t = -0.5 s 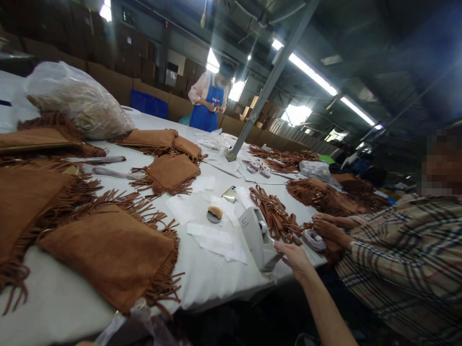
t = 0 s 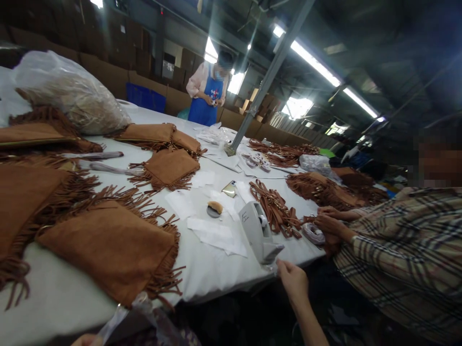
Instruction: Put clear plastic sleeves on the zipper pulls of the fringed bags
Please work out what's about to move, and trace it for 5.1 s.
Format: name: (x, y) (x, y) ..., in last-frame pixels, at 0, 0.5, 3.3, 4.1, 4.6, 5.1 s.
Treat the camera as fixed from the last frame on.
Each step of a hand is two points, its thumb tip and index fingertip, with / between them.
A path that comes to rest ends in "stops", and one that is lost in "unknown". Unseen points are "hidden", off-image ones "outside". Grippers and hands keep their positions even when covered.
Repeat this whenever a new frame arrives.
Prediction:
brown fringed suede bag with wrist strap: hidden (125, 245) (130, 243) (124, 246) (125, 251) (127, 255)
right hand: (277, 262)/(276, 269) (128, 335)/outside (136, 310)/(135, 317) outside/(114, 317) (113, 319)/(103, 303) (162, 267)/(160, 264)

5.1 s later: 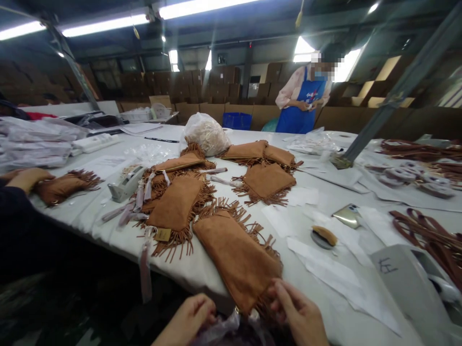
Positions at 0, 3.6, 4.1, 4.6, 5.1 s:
brown fringed suede bag with wrist strap: (237, 258) (167, 166) stops
brown fringed suede bag with wrist strap: (268, 181) (244, 234) (249, 237) (249, 239) (245, 237)
left hand: (212, 299)/(214, 310) (230, 259)/(222, 252) (246, 266)/(232, 260) (235, 286)/(236, 297) (224, 292)/(219, 307)
right hand: (275, 285)/(268, 281) (252, 260)/(245, 271) (250, 286)/(248, 283) unknown

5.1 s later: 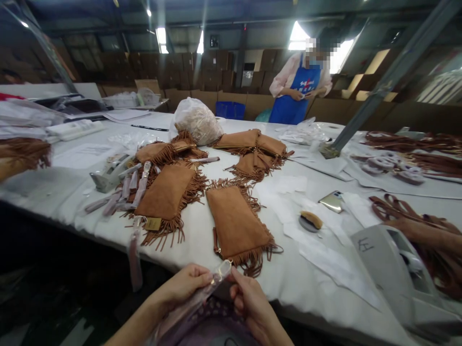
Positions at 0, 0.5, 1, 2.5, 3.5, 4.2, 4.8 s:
left hand: (216, 276)/(211, 290) (217, 270)/(219, 287) (212, 270)/(209, 279) (221, 265)/(218, 276) (215, 269)/(214, 276) (203, 266)/(208, 282) (204, 276)/(211, 272)
right hand: (233, 265)/(228, 282) (226, 260)/(228, 284) (214, 265)/(219, 281) (225, 260)/(220, 260) (214, 260)/(218, 274) (207, 266)/(213, 284) (209, 266)/(212, 280)

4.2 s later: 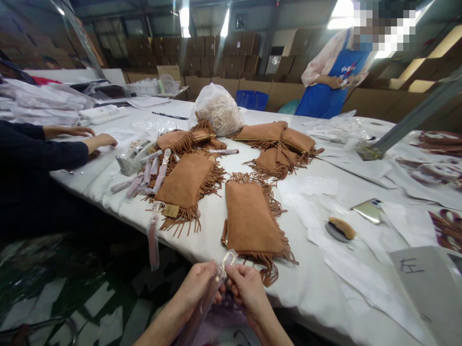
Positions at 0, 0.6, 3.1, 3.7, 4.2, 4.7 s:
left hand: (220, 261)/(224, 277) (221, 270)/(227, 267) unknown
right hand: (225, 261)/(230, 280) (226, 261)/(229, 275) outside (297, 315)/(290, 318) (228, 274)/(234, 293) (231, 270)/(235, 287)

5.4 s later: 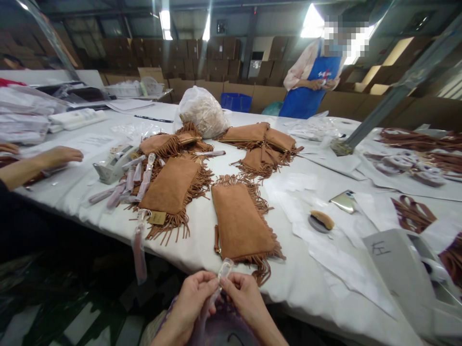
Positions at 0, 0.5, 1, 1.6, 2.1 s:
left hand: (220, 275)/(217, 281) (227, 282)/(223, 285) (221, 264)/(218, 268) (219, 247)/(216, 251) (237, 261)/(234, 254)
right hand: (220, 275)/(225, 294) (226, 281)/(231, 263) (235, 276)/(235, 256) (250, 276)/(250, 264) (253, 264)/(249, 257)

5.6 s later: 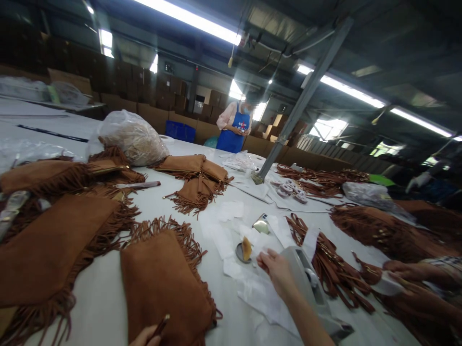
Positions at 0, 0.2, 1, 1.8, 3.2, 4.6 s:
brown fringed suede bag with wrist strap: hidden (164, 294) (161, 294) (156, 295) (157, 287) (158, 292)
translucent wrapping sleeve: (258, 252) (231, 281) (190, 333) (193, 306) (166, 334) outside
right hand: (260, 251)/(258, 251) (226, 279)/(229, 288) (174, 328)/(179, 343) (179, 304)/(177, 323) outside outside

